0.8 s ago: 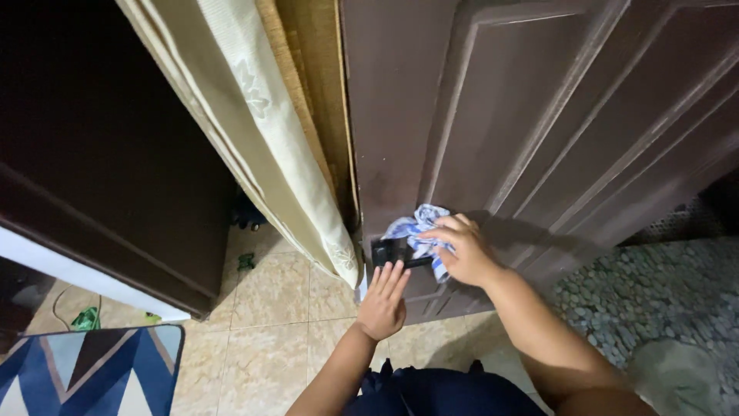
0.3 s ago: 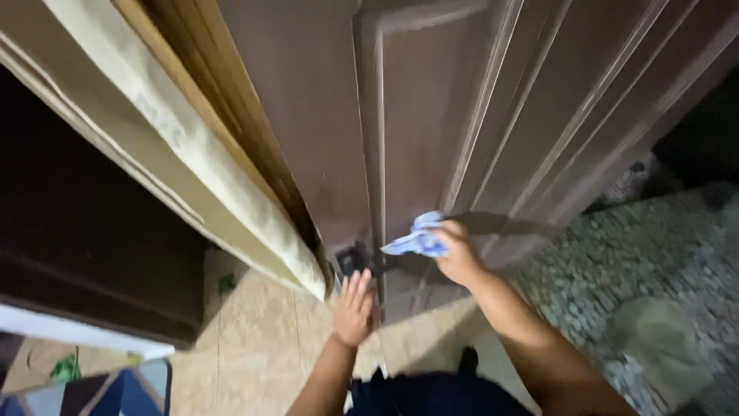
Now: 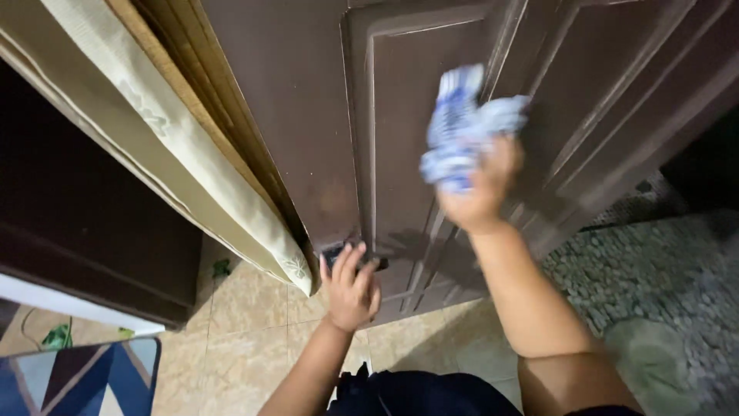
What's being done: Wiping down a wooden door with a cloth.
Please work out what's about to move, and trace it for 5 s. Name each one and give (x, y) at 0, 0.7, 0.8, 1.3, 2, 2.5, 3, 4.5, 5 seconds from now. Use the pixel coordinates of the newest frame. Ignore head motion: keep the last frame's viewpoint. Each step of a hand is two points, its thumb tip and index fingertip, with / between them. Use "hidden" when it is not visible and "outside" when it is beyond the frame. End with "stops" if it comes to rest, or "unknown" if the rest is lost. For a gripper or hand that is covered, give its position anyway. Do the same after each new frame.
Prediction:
blue and white checked cloth: (464, 129) (499, 63) (449, 150) (468, 76) (437, 173) (457, 44) (417, 89) (420, 195) (494, 31)
left hand: (373, 274)/(373, 256) (417, 181)/(408, 149) (414, 181)/(405, 151) (411, 184)/(400, 153) (400, 177)/(398, 150) (396, 180)/(396, 152) (362, 170)/(337, 142) (362, 165)/(347, 137) (353, 161)/(343, 136)
right hand: (441, 174)/(461, 155) (470, 128)/(463, 107) (451, 182)/(450, 169) (451, 138)/(438, 122) (447, 200)/(438, 192) (437, 101)/(428, 87) (417, 131)/(401, 117) (433, 200)/(421, 190) (470, 87)/(485, 50)

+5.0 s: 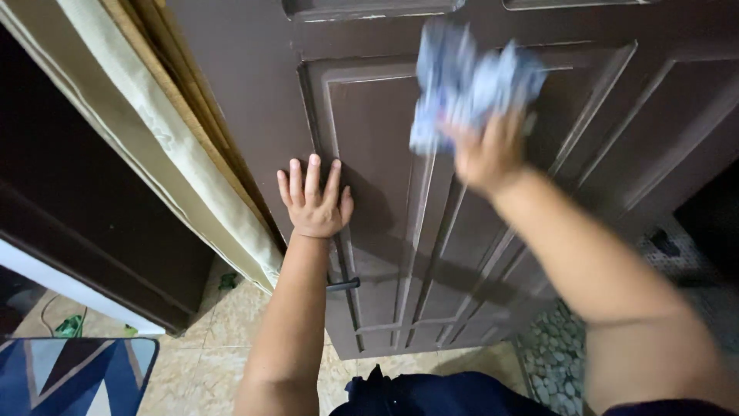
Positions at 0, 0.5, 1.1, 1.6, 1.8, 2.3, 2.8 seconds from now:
blue and white checked cloth: (473, 87) (564, 53) (586, 92) (443, 165) (482, 17) (609, 15) (592, 6)
left hand: (345, 185)/(337, 161) (343, 187)/(334, 164) (342, 187)/(327, 163) (342, 189)/(330, 166) (341, 191)/(329, 167) (339, 190)/(326, 165) (324, 192)/(304, 172)
right hand: (452, 132)/(463, 102) (527, 97)/(520, 76) (565, 134)/(552, 116) (445, 192)/(428, 164) (443, 67)/(431, 44) (567, 50)/(580, 15) (566, 47)/(560, 26)

